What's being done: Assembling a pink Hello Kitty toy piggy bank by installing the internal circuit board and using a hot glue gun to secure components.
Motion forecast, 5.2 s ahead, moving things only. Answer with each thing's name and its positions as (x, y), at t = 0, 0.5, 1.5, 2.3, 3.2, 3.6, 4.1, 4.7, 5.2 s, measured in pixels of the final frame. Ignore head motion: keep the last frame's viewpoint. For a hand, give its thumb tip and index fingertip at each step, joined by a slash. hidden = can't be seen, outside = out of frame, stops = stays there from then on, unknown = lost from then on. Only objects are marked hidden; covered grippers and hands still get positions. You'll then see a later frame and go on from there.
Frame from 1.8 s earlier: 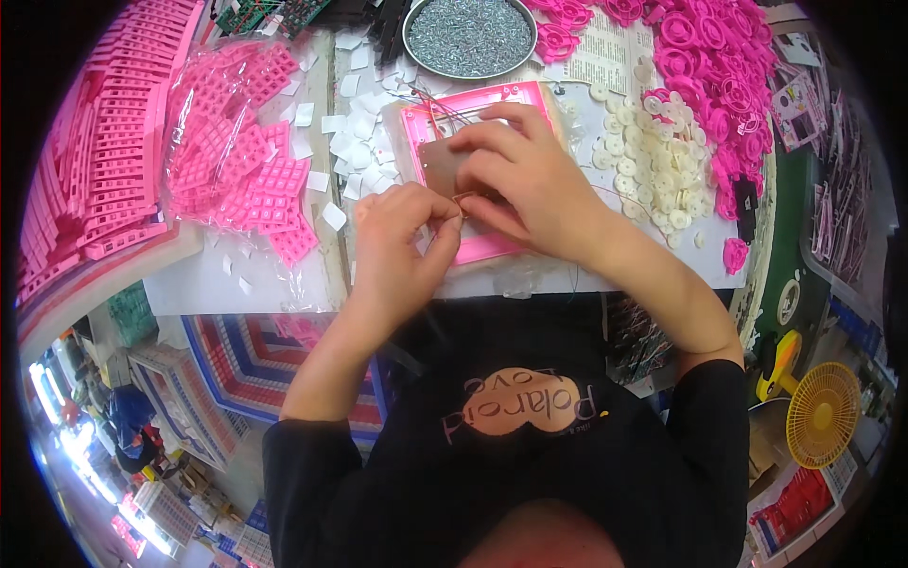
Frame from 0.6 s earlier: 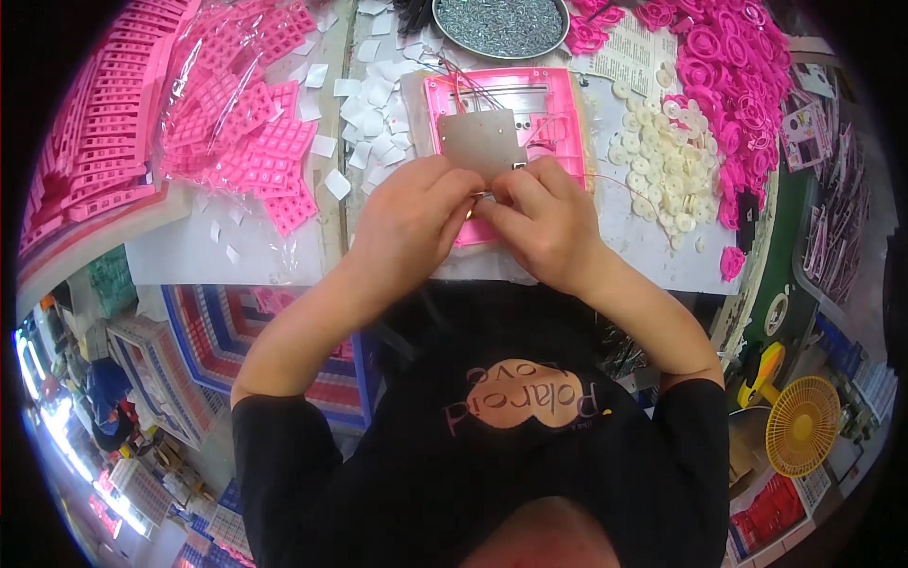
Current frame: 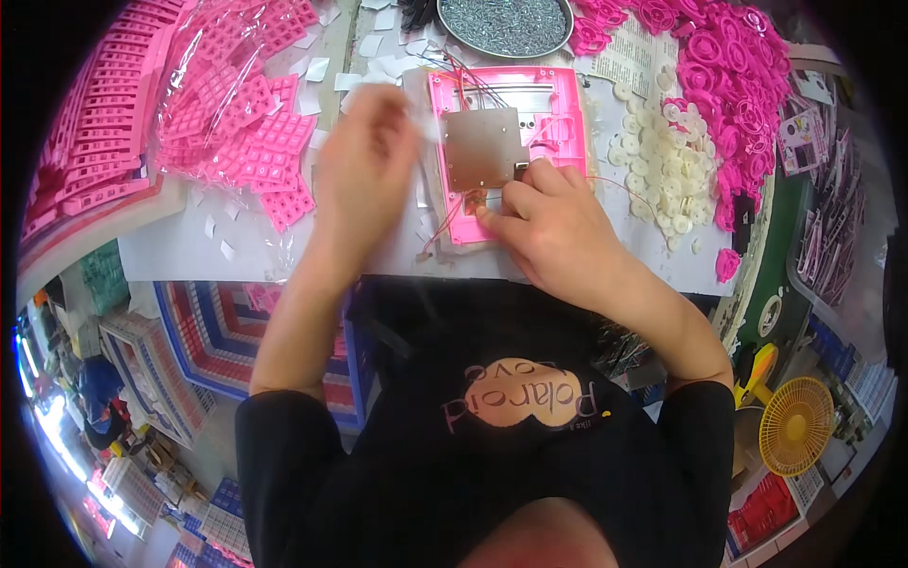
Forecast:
left hand: (425, 148)/(418, 123) (402, 191)/(401, 191) (489, 200)/(496, 187) (521, 242)/(539, 229) (522, 249)/(547, 234) (472, 103)/(457, 83) (467, 64)/(459, 56) (484, 138)/(489, 130) (497, 97)/(492, 90)
right hand: (512, 236)/(488, 217) (493, 229)/(480, 197) (538, 211)/(530, 178) (557, 237)/(560, 226) (488, 92)/(502, 87) (519, 82)/(526, 83) (478, 183)/(466, 162) (484, 57)/(448, 44) (542, 118)/(540, 112)

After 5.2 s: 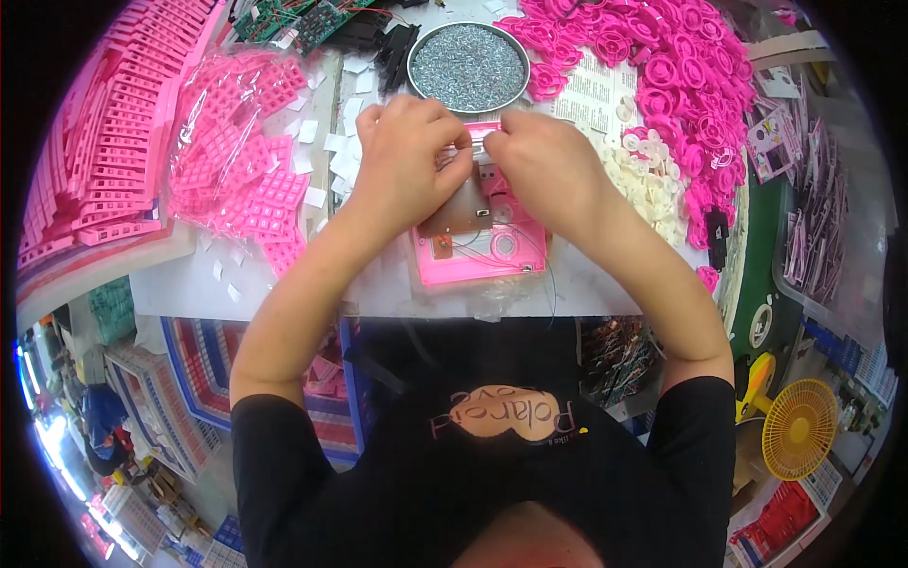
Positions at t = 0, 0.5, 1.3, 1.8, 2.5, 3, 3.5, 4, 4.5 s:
left hand: (462, 151)/(457, 145) (482, 167)/(481, 158) (468, 151)/(459, 145) (474, 145)/(473, 138) (476, 142)/(476, 134) (416, 125)/(402, 115) (464, 158)/(451, 147) (454, 166)/(449, 157) (446, 171)/(448, 159)
right hand: (504, 165)/(503, 160) (505, 205)/(502, 190) (506, 171)/(509, 167) (506, 189)/(500, 179) (510, 196)/(496, 180) (500, 197)/(489, 174) (467, 166)/(474, 151) (483, 181)/(474, 146) (488, 194)/(467, 148)

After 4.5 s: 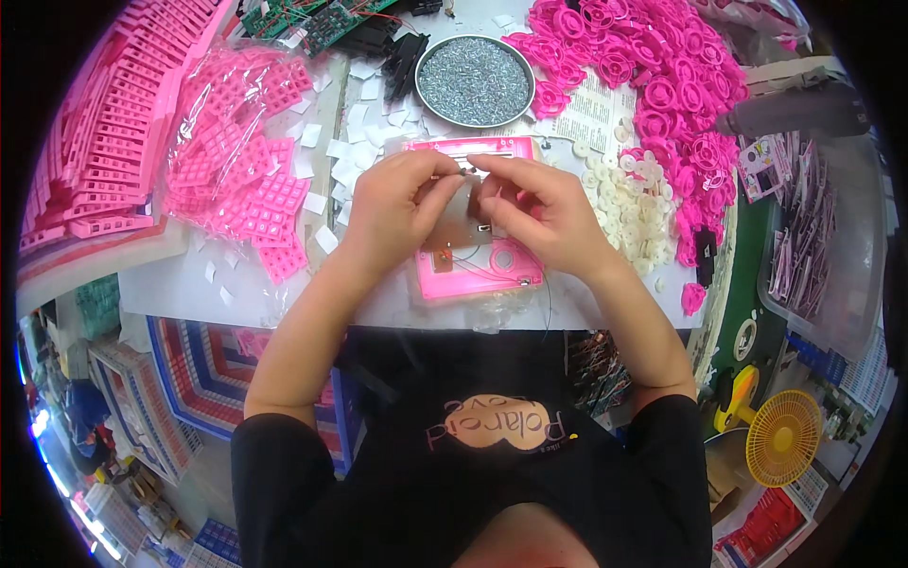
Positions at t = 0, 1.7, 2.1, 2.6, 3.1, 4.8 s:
black and grey plastic mechanism: hidden (451, 203) (460, 207) (466, 214) (455, 215) (474, 210)
grey electric screwdriver: (789, 121) (789, 121) (789, 121) (789, 121) (789, 121) (693, 44)
left hand: (450, 183)/(452, 171) (424, 185)/(420, 176) (422, 185)/(423, 176) (435, 199)/(443, 186) (445, 194)/(444, 185) (473, 149)/(468, 139)
right hand: (490, 208)/(473, 162) (502, 205)/(531, 178) (504, 221)/(489, 182) (501, 232)/(479, 189) (497, 227)/(472, 203) (670, 47)/outside

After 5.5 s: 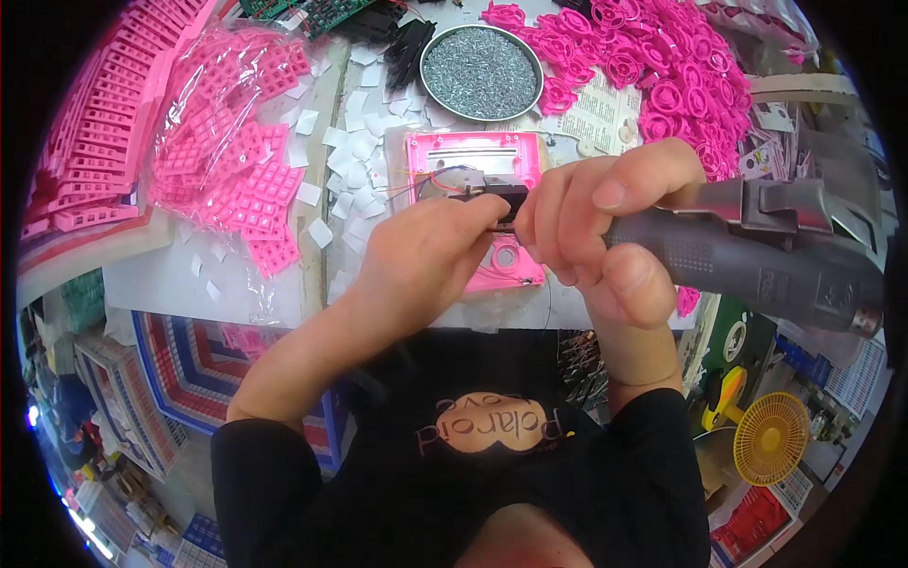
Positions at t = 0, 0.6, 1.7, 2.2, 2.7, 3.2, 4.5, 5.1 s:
black and grey plastic mechanism: (485, 203) (475, 208) (476, 209) (482, 208) (477, 153) (475, 148) (496, 150) (494, 148)
grey electric screwdriver: (738, 256) (708, 211) (686, 266) (702, 222) (715, 35) hidden (729, 94) (736, 125)
left hand: (491, 245)/(500, 206) (458, 237)/(456, 191) (470, 239)/(464, 195) (469, 237)/(467, 196) (459, 212)/(420, 151) (459, 218)/(454, 153) (499, 137)/(493, 132) (509, 167)/(501, 153)
right hand: (621, 267)/(614, 173) (552, 193)/(548, 121) (508, 242)/(515, 168) (517, 240)/(507, 130) (503, 163)/(503, 141) (513, 173)/(501, 141) (648, 82)/(634, 20) (598, 99)/(612, 57)

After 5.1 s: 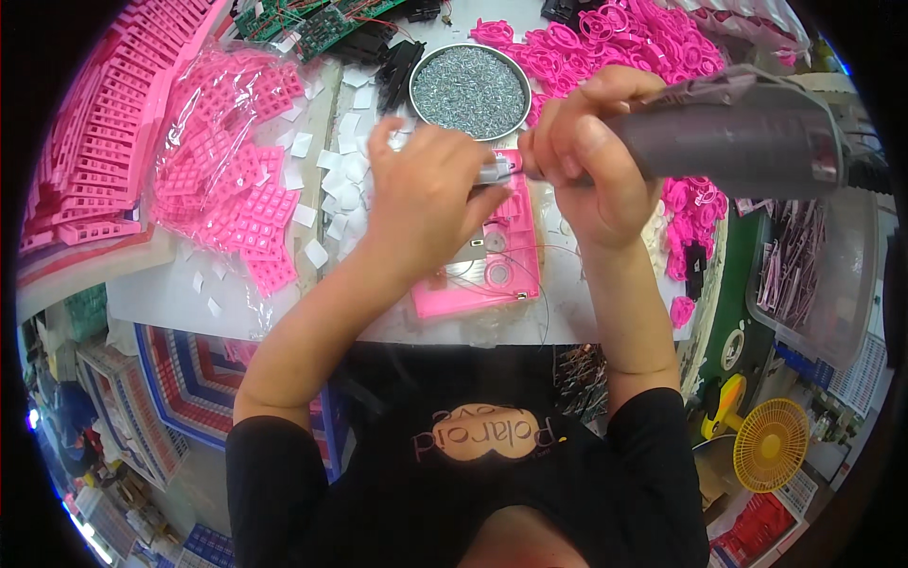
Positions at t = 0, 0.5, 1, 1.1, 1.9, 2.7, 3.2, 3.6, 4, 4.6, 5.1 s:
pink plastic panel with electronics: (471, 237) (471, 237) (288, 357) (249, 416) hidden hidden hidden hidden hidden hidden hidden
brown square circuit board: (465, 247) (465, 247) (267, 371) hidden hidden hidden hidden hidden hidden hidden hidden
black and grey plastic mechanism: (482, 169) (487, 172) (254, 326) (234, 389) hidden hidden hidden hidden hidden hidden hidden
grey electric screwdriver: (717, 139) (620, 90) (681, 41) stops
magenta plastic ring knob: hidden hidden hidden (586, 92) (496, 242) (466, 245) hidden hidden hidden hidden hidden
pink plastic panel with keypad holes: hidden hidden hidden hidden hidden hidden (79, 185) (524, 271) (456, 185) (507, 270) (455, 233)
Hello Kitty printed faceplate: hidden hidden hidden hidden hidden hidden (811, 225) (811, 225) (743, 169) (692, 402) (499, 259)
left hand: (497, 187)/(488, 174) (478, 190)/(481, 155) (256, 348)/(252, 303) (232, 412)/(226, 370) (446, 287)/(468, 222) unknown
right hand: (575, 121)/(588, 77) (493, 113)/(508, 103) (585, 85)/(590, 86) (578, 89)/(585, 93) (508, 227)/(514, 220) (483, 232)/(491, 223) (479, 233)/(488, 129) (594, 308)/(553, 244) (739, 190)/(750, 199) (570, 347)/(546, 305) (498, 253)/(480, 199)

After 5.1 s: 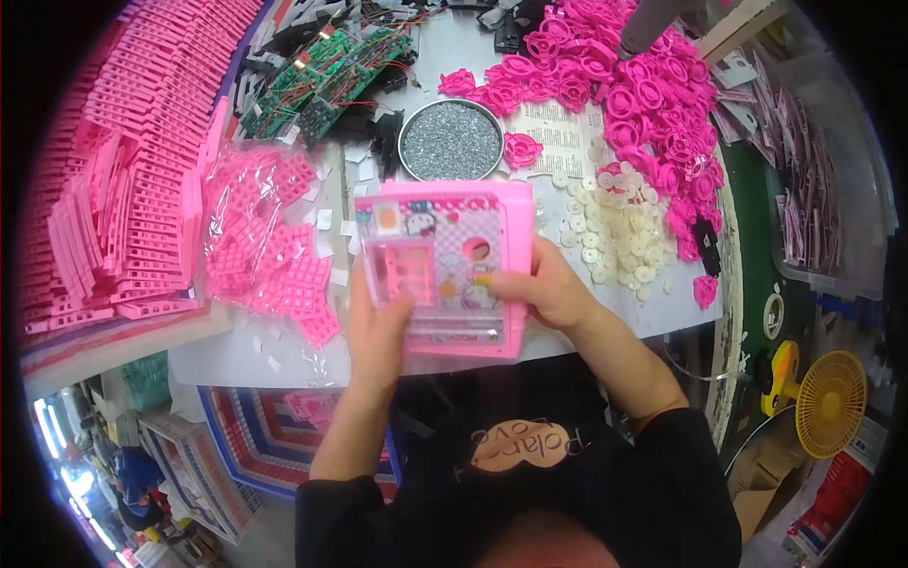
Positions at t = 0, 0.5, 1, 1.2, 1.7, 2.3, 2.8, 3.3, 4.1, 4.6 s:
pink plastic panel with keypad holes: (457, 267) (466, 251) (459, 260) (449, 264) (428, 258) (422, 246) (435, 250) (426, 246) (451, 241) (423, 230)
Hello Kitty printed faceplate: (433, 273) (464, 265) (471, 273) (469, 279) (449, 279) (446, 268) (465, 270) (489, 261) (575, 267) (473, 261)
left hand: (405, 293)/(376, 244) (437, 302)/(362, 222) (446, 305)/(373, 234) (456, 309)/(374, 239) (335, 247)/(363, 240) (316, 242)/(348, 223) (322, 237)/(358, 214) (313, 240)/(351, 216) (490, 333)/(361, 222) (334, 239)/(354, 228)
right hand: (489, 275)/(470, 234) (488, 255)/(467, 232) (463, 300)/(455, 242) (458, 306)/(442, 249) (487, 336)/(462, 268) (499, 343)/(474, 258) (484, 351)/(470, 262) (486, 363)/(468, 274) (480, 351)/(483, 267) (508, 303)/(486, 263)

